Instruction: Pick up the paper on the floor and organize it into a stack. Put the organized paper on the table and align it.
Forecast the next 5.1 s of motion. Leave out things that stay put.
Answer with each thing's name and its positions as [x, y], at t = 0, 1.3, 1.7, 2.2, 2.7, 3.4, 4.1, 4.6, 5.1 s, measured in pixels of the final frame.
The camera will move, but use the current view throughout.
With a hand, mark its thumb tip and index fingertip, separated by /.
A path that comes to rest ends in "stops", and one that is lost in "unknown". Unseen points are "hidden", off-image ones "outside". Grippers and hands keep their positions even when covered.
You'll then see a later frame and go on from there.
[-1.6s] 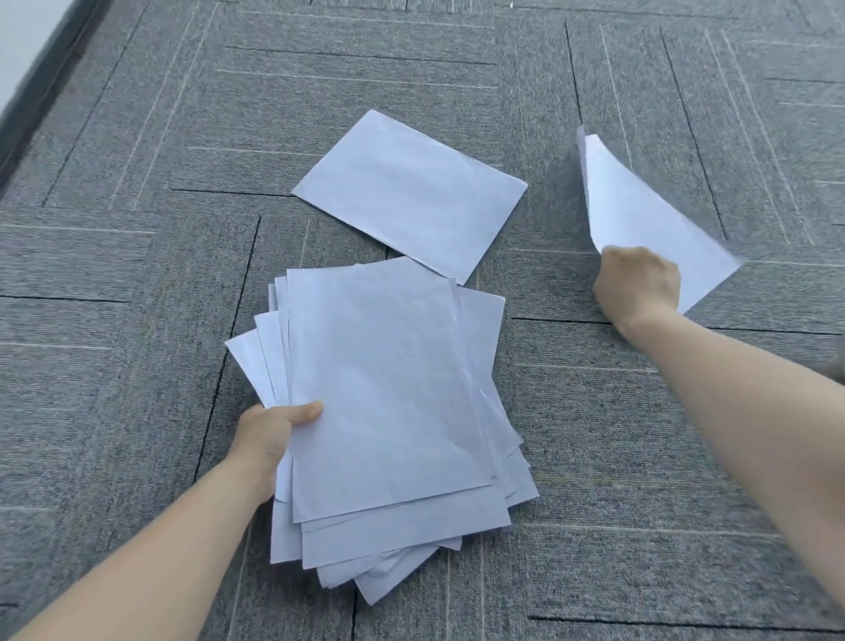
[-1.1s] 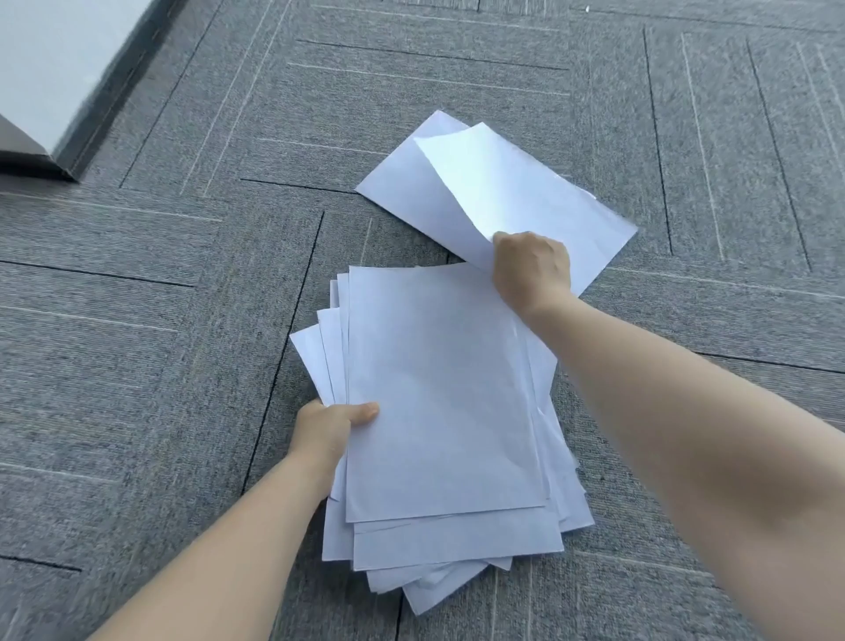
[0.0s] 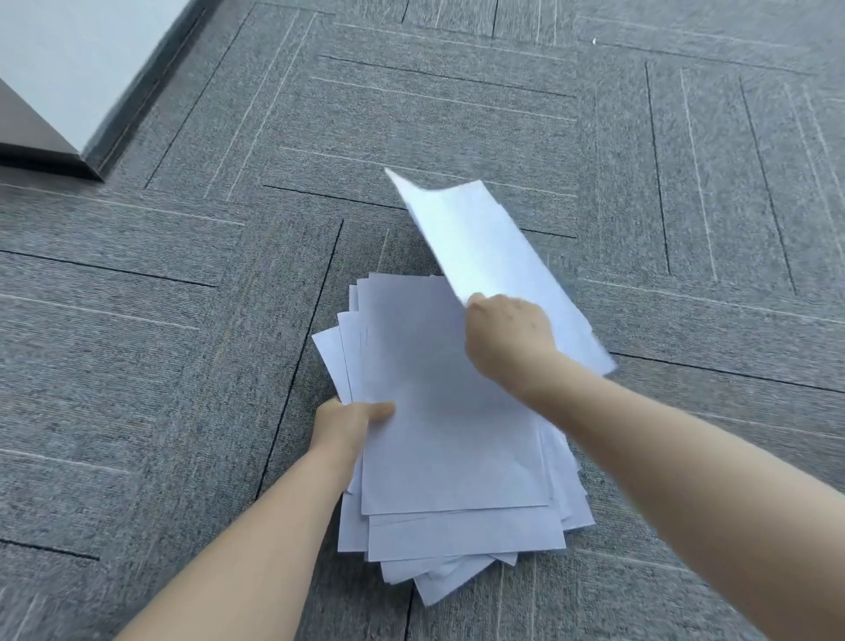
stack of white paper: [449, 420] [454, 425] [492, 414] [583, 394] hidden hidden hidden hidden hidden
left hand: [394, 410]/[383, 403] [404, 441]/[389, 427] [433, 437]/[434, 421] [512, 441]/[471, 419] unknown
right hand: [493, 320]/[481, 315] [540, 422]/[574, 389] [581, 417]/[573, 395] [718, 446]/[716, 418] unknown

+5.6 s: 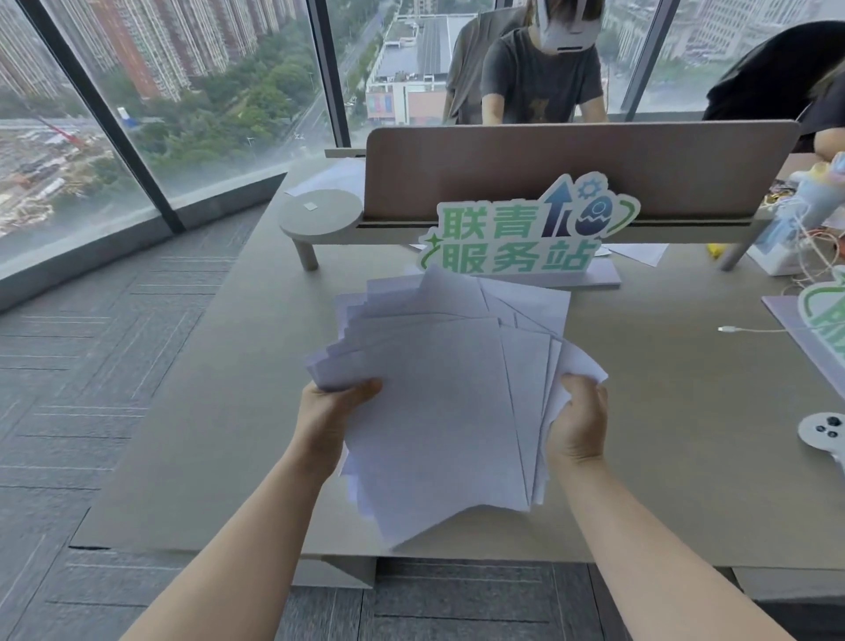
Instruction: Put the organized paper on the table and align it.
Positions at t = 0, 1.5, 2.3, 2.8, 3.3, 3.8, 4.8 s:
stack of white paper: [449, 400] [445, 370] [455, 370] [447, 366] [449, 343] [453, 392] [451, 394]
left hand: [382, 389]/[378, 370] [396, 384]/[384, 363] [403, 408]/[393, 385] [414, 409]/[406, 398] [377, 349]/[373, 362] [404, 374]/[410, 378] [378, 396]/[375, 377]
right hand: [565, 377]/[582, 390] [493, 368]/[497, 359] [508, 400]/[502, 392] [495, 410]/[489, 403] [531, 356]/[582, 299] [530, 405]/[531, 393] [529, 408]/[527, 392]

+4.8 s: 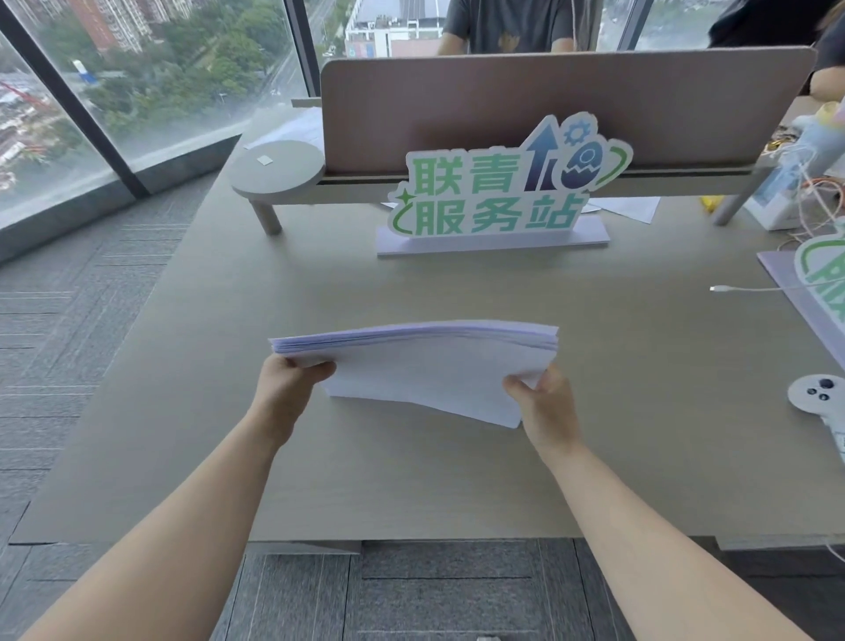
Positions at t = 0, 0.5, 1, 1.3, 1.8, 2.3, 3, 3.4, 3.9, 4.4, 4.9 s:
stack of white paper: [420, 367] [422, 360] [426, 362] [424, 356] [425, 356] [425, 354] [427, 359] [429, 361] [383, 353] [349, 364] [273, 355]
left hand: [339, 373]/[334, 351] [328, 337]/[316, 325] [317, 308]/[314, 309] [323, 314]/[319, 309] [350, 352]/[326, 322] [340, 358]/[341, 348] [347, 386]/[340, 370] [357, 395]/[349, 395] [344, 415]/[334, 409] [343, 429]/[329, 424] [181, 401]/[193, 392]
right hand: [505, 380]/[504, 363] [519, 349]/[522, 334] [541, 318]/[523, 312] [537, 316]/[519, 318] [495, 365]/[511, 337] [506, 360]/[504, 350] [512, 379]/[505, 368] [503, 387]/[496, 376] [496, 345]/[491, 351] [422, 392]/[410, 392] [346, 363]/[330, 362]

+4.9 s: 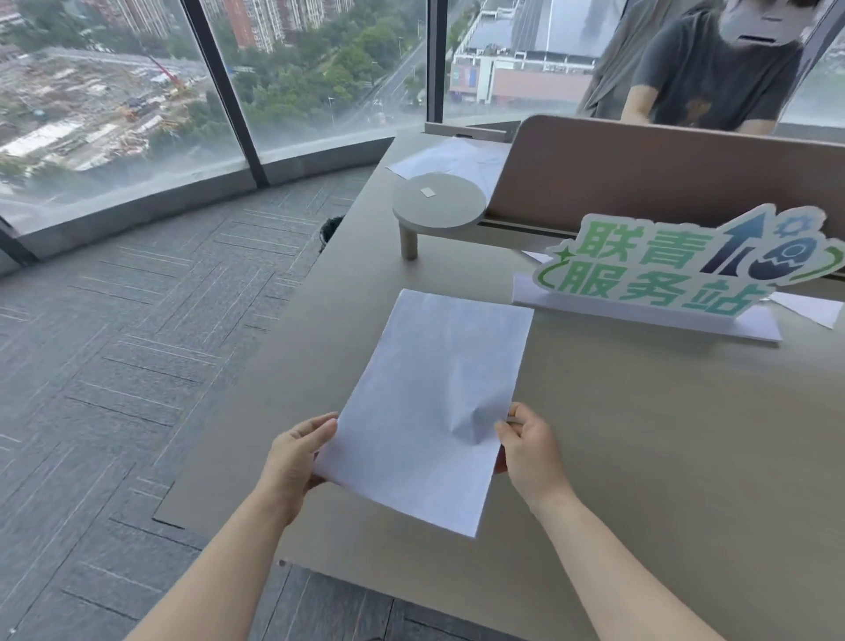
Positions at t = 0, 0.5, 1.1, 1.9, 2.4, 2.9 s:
stack of white paper: [430, 403] [360, 364] stops
left hand: [335, 428]/[344, 418] [288, 398]/[296, 387] [285, 388]/[295, 379] [281, 386]/[300, 366] [281, 382]/[294, 363] [280, 381]/[285, 368]
right hand: [504, 429]/[486, 425] [424, 376]/[410, 373] [411, 371]/[404, 374] [418, 367]/[404, 363] [415, 365]/[429, 356] [423, 378]/[428, 384]

